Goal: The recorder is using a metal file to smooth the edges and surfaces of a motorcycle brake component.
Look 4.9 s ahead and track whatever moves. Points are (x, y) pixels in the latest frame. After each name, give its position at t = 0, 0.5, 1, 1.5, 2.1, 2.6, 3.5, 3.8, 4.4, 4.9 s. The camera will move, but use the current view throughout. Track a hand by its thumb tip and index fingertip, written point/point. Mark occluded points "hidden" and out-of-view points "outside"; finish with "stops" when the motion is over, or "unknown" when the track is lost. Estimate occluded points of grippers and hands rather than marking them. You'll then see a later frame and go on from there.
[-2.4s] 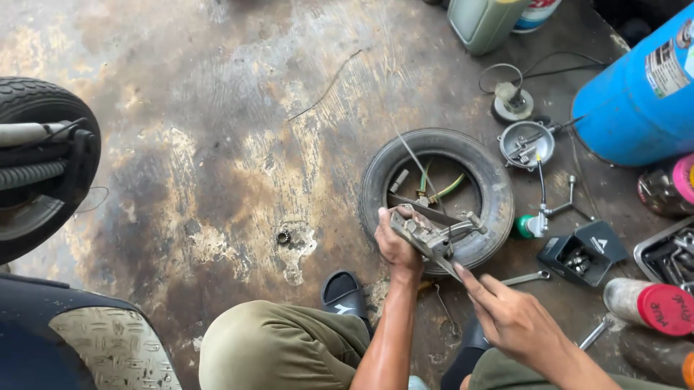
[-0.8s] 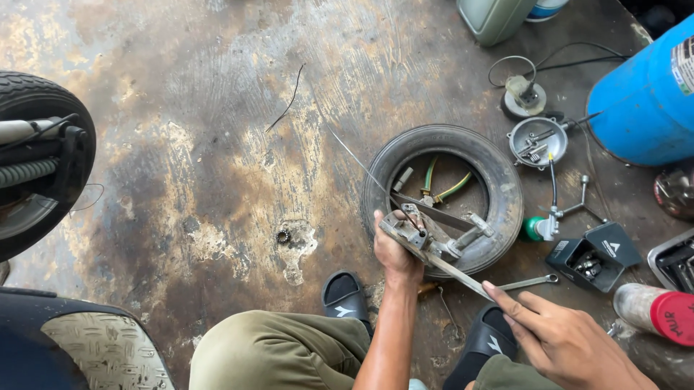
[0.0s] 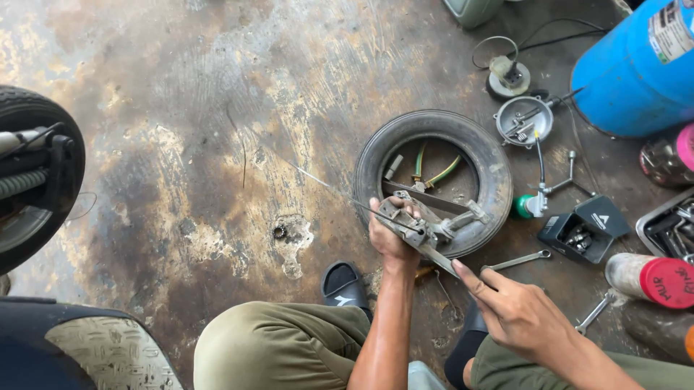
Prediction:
flat metal file: (435, 257) (436, 263) (432, 266) (429, 259) (427, 262) (428, 254) (422, 241) (422, 243) (416, 236) (472, 256)
left hand: (371, 202)/(398, 204) (360, 202)/(385, 202) (360, 202)/(385, 203) (361, 203)/(387, 205) (363, 205)/(387, 207) (363, 203)/(384, 202) (372, 205)/(402, 209) (370, 207)/(401, 208) (365, 204)/(396, 206) (364, 202)/(386, 202)
right hand: (483, 304)/(456, 261) (492, 313)/(461, 270) (487, 315)/(458, 273) (471, 300)/(444, 260) (472, 304)/(445, 263) (481, 306)/(457, 265) (462, 289)/(442, 250) (462, 288)/(442, 251) (457, 281)/(435, 243) (536, 311)/(503, 267)

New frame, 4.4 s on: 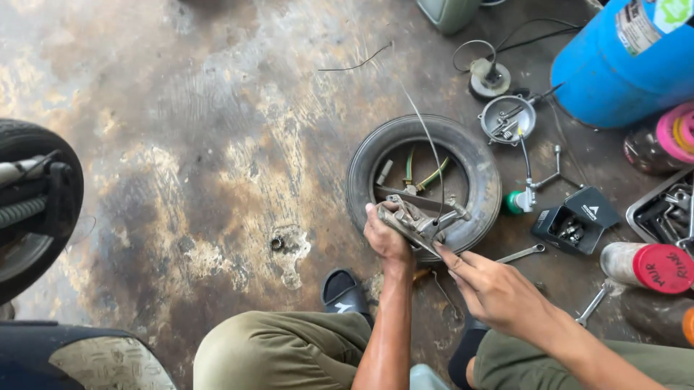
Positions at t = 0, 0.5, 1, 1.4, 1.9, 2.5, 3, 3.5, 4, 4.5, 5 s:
flat metal file: (416, 238) (473, 257) (471, 255) (456, 257) (436, 261) (437, 262) (433, 258) (433, 257) (436, 258) stops
left hand: (367, 208)/(397, 209) (366, 206)/(387, 206) (369, 204)/(392, 203) (366, 202)/(386, 205) (361, 200)/(384, 198) (363, 196)/(387, 199) (367, 194)/(391, 198) (367, 197)/(393, 198) (365, 197)/(389, 200) (363, 198)/(385, 200) (377, 200)/(398, 204)
right hand: (458, 281)/(435, 244) (537, 310)/(503, 267) (531, 304)/(503, 264) (517, 305)/(484, 263) (493, 308)/(462, 265) (491, 302)/(461, 268) (485, 295)/(452, 260) (484, 295)/(452, 260) (490, 301)/(459, 263) (496, 302)/(462, 266) (493, 299)/(457, 261)

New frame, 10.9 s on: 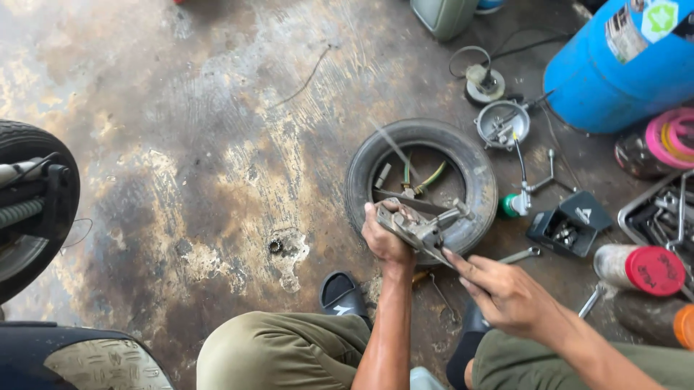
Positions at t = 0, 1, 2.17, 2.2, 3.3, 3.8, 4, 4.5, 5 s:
metal brake pedal assembly with cable: (414, 227) (414, 226) (412, 227) (413, 228) (407, 228) (410, 221) (406, 219) (401, 220) (400, 223)
flat metal file: (427, 248) (422, 246) (423, 247) (429, 252) (471, 234) (466, 235) (440, 252) (425, 259) (430, 264)
left hand: (365, 208)/(398, 211) (366, 210)/(397, 211) (365, 210)/(395, 211) (366, 210)/(396, 211) (368, 203)/(392, 203) (366, 196)/(389, 198) (359, 196)/(396, 193) (353, 200)/(388, 200) (356, 196)/(383, 206)
right hand: (468, 284)/(443, 254) (466, 290)/(445, 256) (472, 290)/(446, 258) (472, 289)/(447, 257) (521, 287)/(499, 250) (518, 284)/(496, 249) (496, 297)/(466, 259) (477, 302)/(451, 263) (485, 305)/(453, 271)

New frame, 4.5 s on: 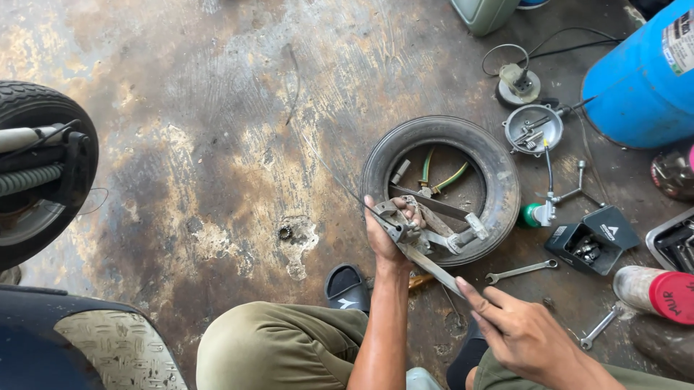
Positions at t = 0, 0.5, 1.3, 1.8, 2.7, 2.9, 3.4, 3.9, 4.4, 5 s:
metal brake pedal assembly with cable: (410, 226) (409, 229) (413, 235) (412, 236) (415, 237) (417, 238) (417, 239) (414, 240) stops
flat metal file: (432, 269) (436, 275) (432, 279) (435, 279) (439, 280) (441, 282) (438, 281) (435, 286) stops
left hand: (363, 202)/(399, 206) (366, 199)/(393, 211) (374, 199)/(398, 214) (376, 200)/(398, 215) (377, 201)/(398, 215) (379, 202)/(401, 217) (381, 202)/(403, 217) (379, 202)/(399, 218) (380, 202)/(401, 218) (373, 202)/(395, 216)
right hand: (481, 318)/(458, 276) (490, 322)/(459, 285) (483, 323)/(453, 285) (483, 320)/(455, 282) (492, 323)/(462, 287) (493, 324)/(463, 287) (490, 322)/(459, 285) (492, 327)/(459, 287) (490, 326)/(456, 288) (493, 329)/(463, 292)

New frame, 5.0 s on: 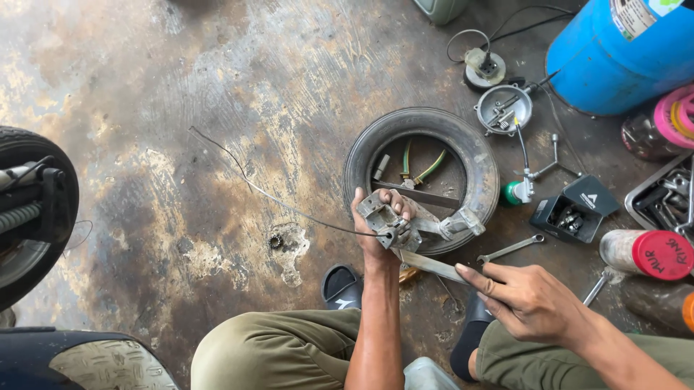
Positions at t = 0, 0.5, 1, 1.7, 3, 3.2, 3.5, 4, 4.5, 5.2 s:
flat metal file: (430, 265) (436, 265) (435, 264) (434, 255) (437, 256) (431, 253) (438, 254) (430, 248) stops
right hand: (488, 298)/(455, 266) (492, 297)/(459, 264) (493, 297)/(458, 262) (489, 290)/(452, 256) (489, 292)/(455, 257) (480, 286)/(447, 252) (486, 286)/(451, 252) (476, 282)/(445, 249) stops

